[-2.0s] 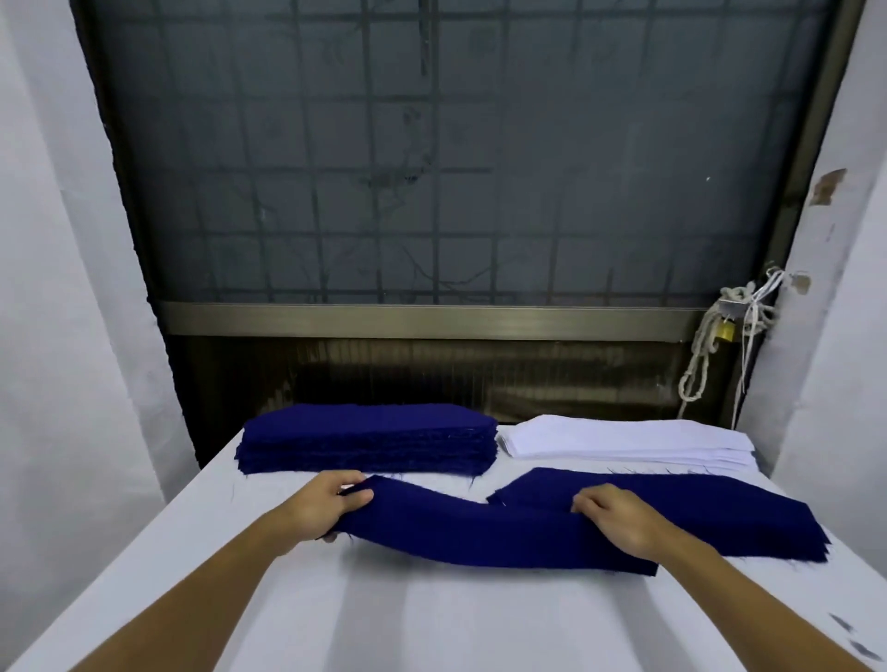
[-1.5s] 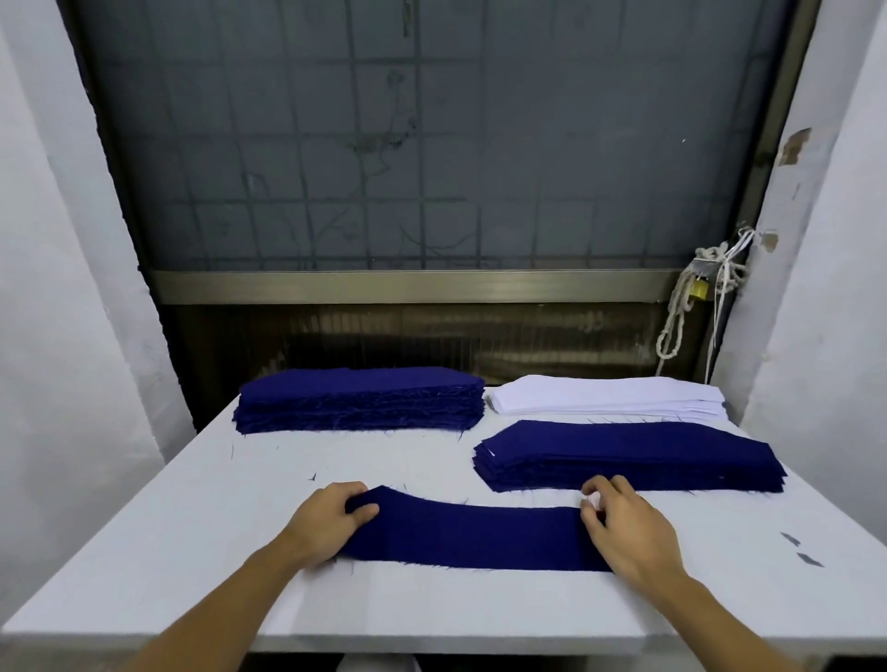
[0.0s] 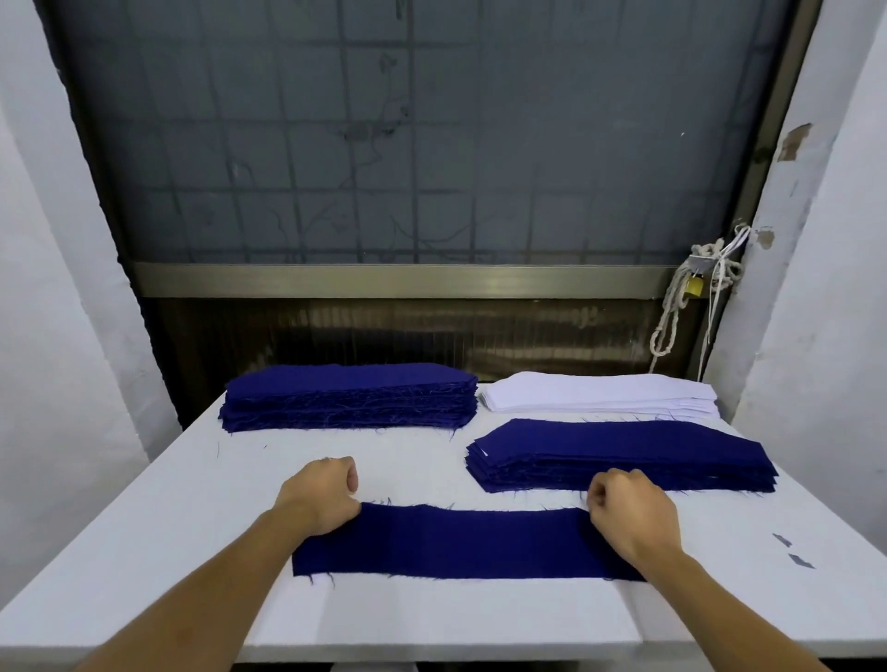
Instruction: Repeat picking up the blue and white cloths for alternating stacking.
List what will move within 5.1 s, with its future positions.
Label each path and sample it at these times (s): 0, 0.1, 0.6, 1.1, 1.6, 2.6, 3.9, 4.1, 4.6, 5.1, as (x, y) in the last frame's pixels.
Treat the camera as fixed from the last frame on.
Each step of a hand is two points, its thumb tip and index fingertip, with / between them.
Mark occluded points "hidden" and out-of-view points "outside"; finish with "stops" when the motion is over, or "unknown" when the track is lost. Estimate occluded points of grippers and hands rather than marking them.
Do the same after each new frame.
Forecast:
white cloth piece: (599, 387) (599, 387) (599, 387) (599, 387) (606, 385) (576, 362) (477, 503) (471, 534) (467, 534) (462, 532)
left hand: (354, 498)/(355, 486) (373, 470)/(373, 461) (482, 378)/(480, 384) (520, 385)/(510, 380) (532, 376)/(530, 374) (494, 325)/(493, 333) (339, 459)/(338, 472) (331, 492)/(332, 508) (336, 506)/(332, 523) (325, 507)/(321, 521)
right hand: (604, 489)/(595, 499) (599, 463)/(594, 474) (572, 392)/(569, 391) (540, 389)/(547, 391) (540, 390)/(550, 371) (571, 355)/(572, 352) (587, 490)/(589, 502) (589, 513)/(590, 509) stops

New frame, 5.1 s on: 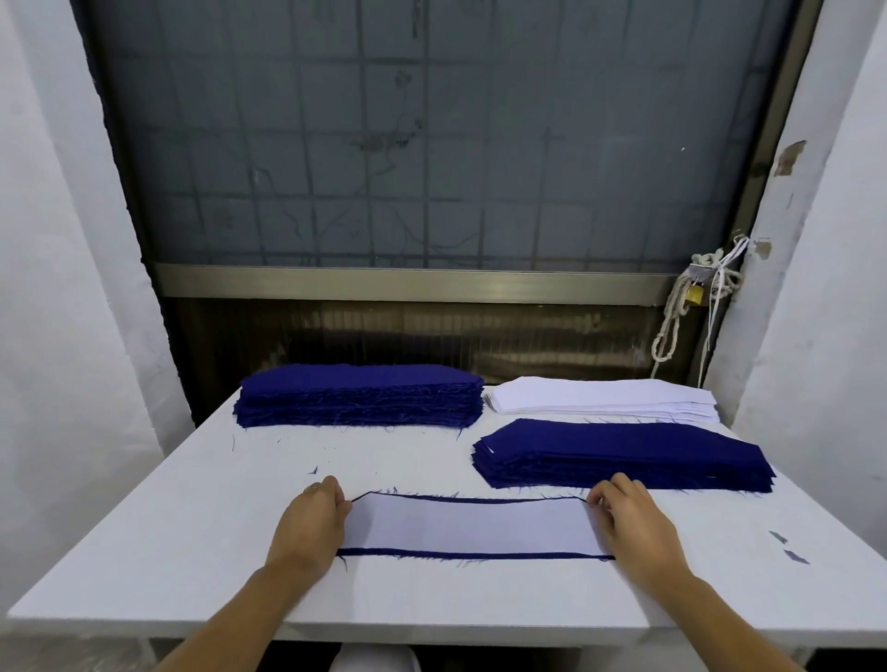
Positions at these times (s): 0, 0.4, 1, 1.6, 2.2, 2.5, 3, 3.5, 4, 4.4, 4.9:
white cloth piece: (601, 392) (601, 392) (601, 392) (601, 392) (611, 390) (607, 385) (593, 379) (545, 367) (485, 387) (469, 441) (470, 515)
left hand: (337, 500)/(333, 513) (361, 478)/(360, 470) (496, 378)/(488, 386) (527, 387)/(520, 387) (542, 390)/(535, 384) (549, 387)/(554, 365) (554, 349)/(546, 368) (475, 318)/(473, 337) (380, 350)/(377, 366) (340, 417)/(344, 418) (339, 487)/(335, 490)
right hand: (595, 505)/(593, 507) (597, 479)/(591, 490) (586, 398)/(582, 395) (557, 390)/(565, 392) (567, 390)/(569, 385) (568, 369)/(569, 359) (568, 358)/(565, 349) (581, 366)/(591, 374) (581, 386)/(582, 393) (581, 430)/(588, 458) (596, 501)/(621, 523)

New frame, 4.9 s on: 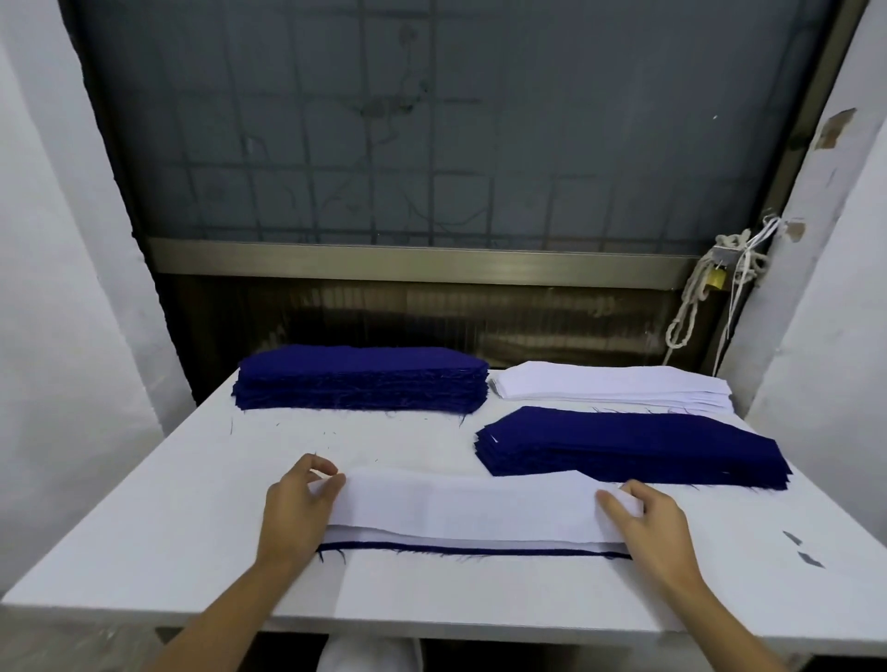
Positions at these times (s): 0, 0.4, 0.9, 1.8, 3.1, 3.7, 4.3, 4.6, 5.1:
blue cloth piece: (363, 360) (363, 360) (363, 360) (363, 360) (370, 361) (369, 346) (394, 336) (421, 362) (460, 467)
left hand: (337, 476)/(332, 479) (341, 486)/(333, 487) (345, 487)/(335, 482) (347, 498)/(340, 485) (348, 364)/(344, 370) (372, 338)/(378, 334) (297, 315)/(307, 314) (295, 337)/(303, 342) (321, 444)/(329, 450)
right hand: (603, 497)/(628, 521) (608, 514)/(613, 514) (621, 515)/(609, 493) (528, 404)/(522, 400) (436, 360)/(429, 333) (392, 343)/(389, 322) (501, 331)/(489, 336) (537, 356)/(527, 363) (590, 450)/(588, 441)

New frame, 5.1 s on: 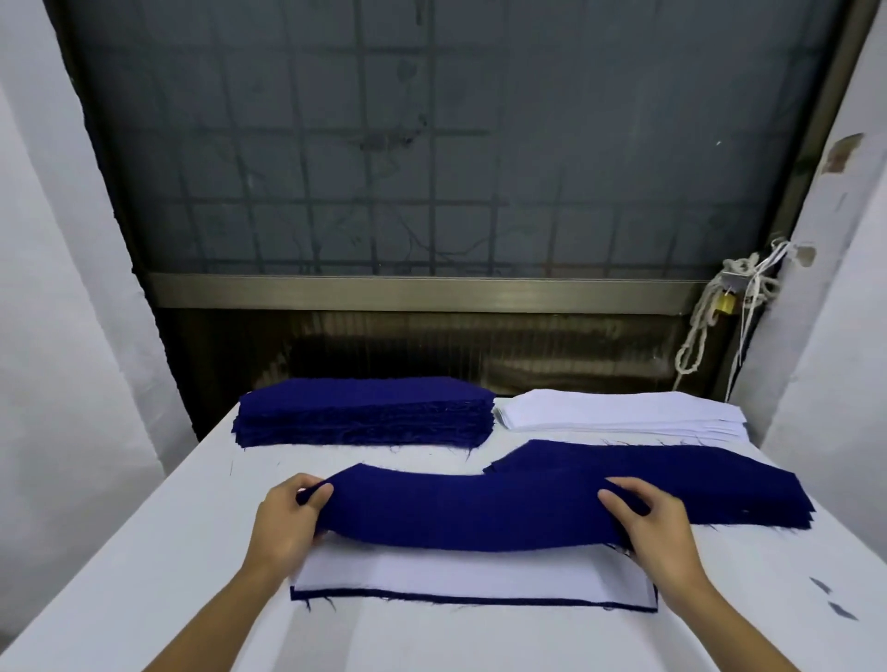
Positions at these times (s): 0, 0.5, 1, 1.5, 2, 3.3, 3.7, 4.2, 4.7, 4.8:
blue cloth piece: (468, 510) (472, 559) (465, 565) (471, 568) (585, 460) (640, 473) stops
blue cloth piece: (364, 392) (364, 392) (364, 392) (364, 392) (364, 392) (364, 392) (364, 392) (364, 392) (373, 367) (378, 368)
left hand: (324, 488)/(332, 495) (317, 527)/(321, 522) (325, 547)/(315, 533) (352, 537)/(341, 558) (469, 428)/(472, 403) (440, 398)/(443, 405) (367, 383)/(363, 378) (361, 383)/(361, 378) (374, 386)/(372, 375) (370, 387)/(365, 382)
right hand: (604, 493)/(602, 483) (607, 539)/(610, 520) (598, 548)/(605, 535) (597, 547)/(608, 546) (743, 461)/(731, 445) (610, 415)/(596, 414) (489, 391)/(477, 395) (422, 385)/(421, 362) (410, 369)/(408, 365) (415, 367)/(413, 362)

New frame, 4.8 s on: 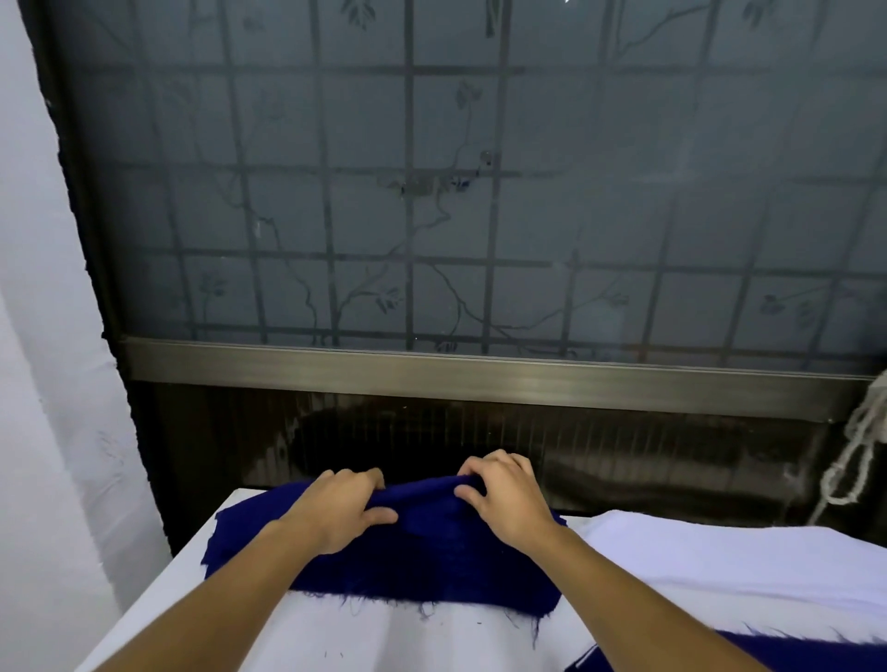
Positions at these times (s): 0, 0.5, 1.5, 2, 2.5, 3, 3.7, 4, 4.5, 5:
blue cloth piece: (413, 506) (431, 500) outside outside outside outside stops
white cloth piece: (741, 551) (741, 551) (741, 551) (741, 551) (741, 551) (741, 551) (741, 551) (741, 551) (773, 553) (739, 553)
left hand: (395, 510)/(388, 498) (328, 495)/(324, 490) outside outside outside (475, 664)/(471, 664) (626, 537)/(603, 533) (627, 543)/(610, 541) (675, 532)/(666, 515) (678, 514)/(687, 505)
right hand: (458, 481)/(455, 471) (546, 483)/(541, 484) outside outside outside outside (680, 545)/(687, 548) (671, 547)/(679, 543) (677, 538)/(675, 491) (699, 519)/(701, 524)

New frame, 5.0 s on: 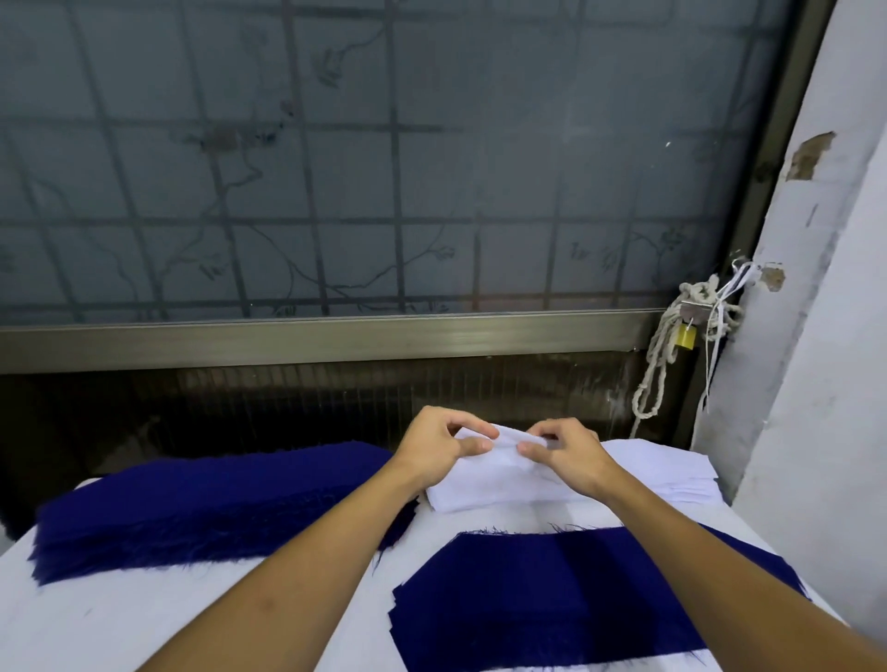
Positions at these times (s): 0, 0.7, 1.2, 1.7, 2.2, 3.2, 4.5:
white cloth piece: (547, 468) (429, 491) (368, 648) outside outside outside outside
white cloth piece: hidden (571, 485) (571, 485) (571, 485) (571, 485) (571, 485) (589, 466)
left hand: (488, 442)/(496, 433) (258, 463)/(278, 451) (161, 616)/(171, 598) outside outside (333, 529)/(337, 520) (489, 464)/(487, 454)
right hand: (516, 444)/(519, 449) (529, 494)/(539, 509) (543, 624)/outside outside outside (561, 524)/(550, 530) (505, 472)/(507, 431)

